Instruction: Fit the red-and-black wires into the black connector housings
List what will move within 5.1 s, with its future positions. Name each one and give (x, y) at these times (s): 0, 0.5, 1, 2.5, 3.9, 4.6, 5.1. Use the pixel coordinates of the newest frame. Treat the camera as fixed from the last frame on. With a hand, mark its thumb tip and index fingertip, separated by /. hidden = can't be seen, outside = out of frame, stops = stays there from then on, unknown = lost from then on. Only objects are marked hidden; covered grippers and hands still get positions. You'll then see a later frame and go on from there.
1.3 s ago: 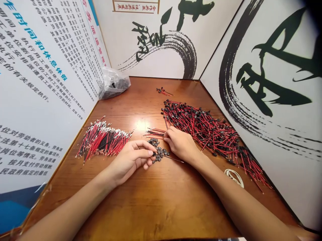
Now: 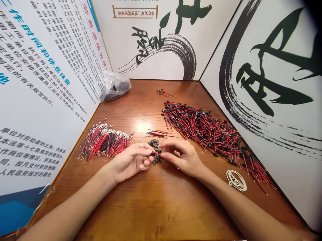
black connector housing: (153, 151) (158, 160) (158, 161) (159, 160) hidden hidden hidden
thin black wire: (167, 158) (171, 167) (172, 172) (172, 167) hidden hidden hidden
thin red wire: (167, 157) (174, 161) (178, 163) (173, 166) hidden hidden hidden
left hand: (153, 153)/(153, 151) (158, 160)/(160, 156) (158, 160)/(160, 158) (160, 160)/(159, 158) (150, 144)/(150, 146) (150, 147)/(151, 150) (145, 149)/(149, 148)
right hand: (162, 153)/(159, 149) (165, 159)/(163, 161) (166, 163)/(166, 165) (165, 164)/(161, 167) (195, 126)/(195, 120) (178, 140)/(178, 142) (178, 141)/(179, 145)

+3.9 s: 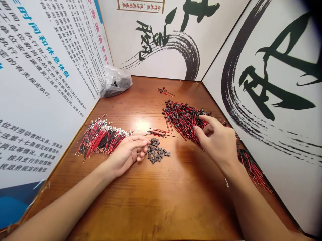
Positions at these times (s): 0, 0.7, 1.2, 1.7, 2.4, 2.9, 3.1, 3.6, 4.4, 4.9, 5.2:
black connector housing: hidden hidden hidden hidden (152, 147) (152, 149) (153, 149) (156, 154) (159, 159) (159, 160) (157, 157)
thin black wire: hidden (166, 136) (171, 135) (164, 137) (164, 143) (165, 147) (165, 147) (169, 150) (171, 158) (171, 158) (170, 151)
left hand: (150, 143)/(150, 144) (150, 145)/(151, 148) (144, 147)/(148, 146) (147, 147)/(150, 146) (152, 149)/(151, 146) (153, 151)/(154, 148) (153, 152)/(154, 149) (156, 154)/(156, 155) (159, 160)/(160, 160) (159, 161)/(159, 162) (157, 157)/(157, 158)
right hand: (196, 127)/(197, 120) (178, 140)/(177, 142) (178, 140)/(179, 145) (175, 140)/(166, 137) (174, 143)/(170, 147) (172, 146)/(166, 150) (172, 147)/(167, 151) (170, 149)/(169, 155) (163, 157)/(163, 164) (162, 159)/(162, 165) (165, 149)/(164, 153)

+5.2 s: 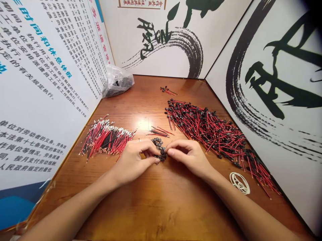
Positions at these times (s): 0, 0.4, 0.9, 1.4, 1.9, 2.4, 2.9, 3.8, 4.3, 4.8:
black connector housing: (160, 157) (157, 151) (154, 145) (151, 141) (150, 143) (155, 150) (164, 159) (162, 160) stops
thin black wire: (174, 151) (171, 150) (167, 145) (164, 146) (164, 148) (164, 145) (174, 172) (175, 173) (172, 180) (174, 178)
thin red wire: hidden (164, 131) (164, 137) (164, 141) (164, 144) (173, 159) (184, 161) (186, 169) (185, 178) (184, 177)
left hand: (160, 158)/(160, 158) (158, 154)/(157, 151) (155, 149)/(155, 144) (153, 142)/(151, 141) (151, 144)/(151, 145) (156, 151)/(155, 150) (166, 160)/(166, 155) (167, 165)/(166, 159) (168, 168)/(166, 160) (168, 169)/(167, 162)
right hand: (168, 149)/(167, 153) (176, 134)/(174, 135) (174, 140)/(175, 144) (171, 147)/(173, 151) (172, 145)/(174, 145) (164, 156)/(163, 148) (168, 159)/(167, 160) (170, 164)/(166, 166) (169, 166)/(167, 168) (171, 168)/(166, 170)

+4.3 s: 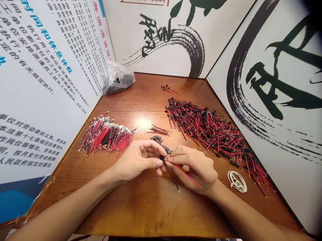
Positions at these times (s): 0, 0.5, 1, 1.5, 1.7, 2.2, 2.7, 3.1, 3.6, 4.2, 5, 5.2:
black connector housing: (163, 159) (162, 159) (164, 161) (164, 158) (164, 157) (164, 157) (164, 157) (163, 157) (162, 152) (160, 150) (158, 151) (157, 150)
thin black wire: (172, 176) (174, 174) (180, 174) (180, 161) (180, 157) (179, 155) (179, 156) (178, 157) (174, 147) (171, 145) stops
thin red wire: (185, 174) (183, 174) (181, 172) (181, 161) (182, 159) (179, 157) (179, 158) (178, 159) (174, 148) (171, 145) stops
left hand: (168, 164)/(166, 157) (168, 165)/(167, 159) (170, 166)/(167, 162) (170, 159)/(165, 157) (169, 158)/(164, 156) (170, 158)/(165, 157) (170, 159)/(164, 158) (167, 158)/(164, 157) (164, 154)/(161, 154) (161, 152)/(158, 152) (159, 154)/(157, 154) (158, 153)/(157, 153)
right hand: (169, 163)/(167, 164) (170, 165)/(166, 167) (171, 166)/(165, 170) (166, 159)/(169, 162) (168, 159)/(168, 161) (169, 158)/(168, 162) (167, 158)/(167, 162) (167, 158)/(166, 160) (174, 145)/(173, 151) (178, 140)/(181, 147) (178, 143)/(181, 148) (177, 145)/(178, 145)

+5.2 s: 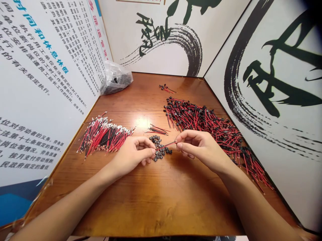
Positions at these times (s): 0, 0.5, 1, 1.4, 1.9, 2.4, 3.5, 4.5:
right hand: (176, 144)/(176, 145) (175, 146)/(175, 147) (175, 147)/(178, 151) (176, 150)/(178, 152) (176, 148)/(180, 151) (177, 150)/(178, 149) (180, 147)/(182, 150) (179, 144)/(182, 147)

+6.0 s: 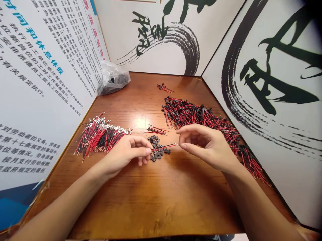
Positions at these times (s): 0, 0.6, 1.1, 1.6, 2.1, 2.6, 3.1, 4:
black connector housing: (152, 150) (153, 150) (153, 150) (157, 154) hidden hidden hidden hidden
thin red wire: hidden hidden hidden hidden hidden (160, 130) (160, 136) (160, 141)
left hand: (154, 152)/(153, 152) (155, 153)/(153, 153) (155, 153)/(154, 152) (160, 153)/(157, 155) (156, 149)/(154, 153) (151, 148)/(152, 152) (147, 142)/(149, 136) (143, 141)/(145, 143)
right hand: (180, 145)/(177, 137) (173, 144)/(175, 150) (166, 148)/(166, 143) (157, 152)/(160, 153) (213, 114)/(234, 100) (170, 132)/(169, 132) (169, 138)/(167, 140) (168, 140)/(170, 143)

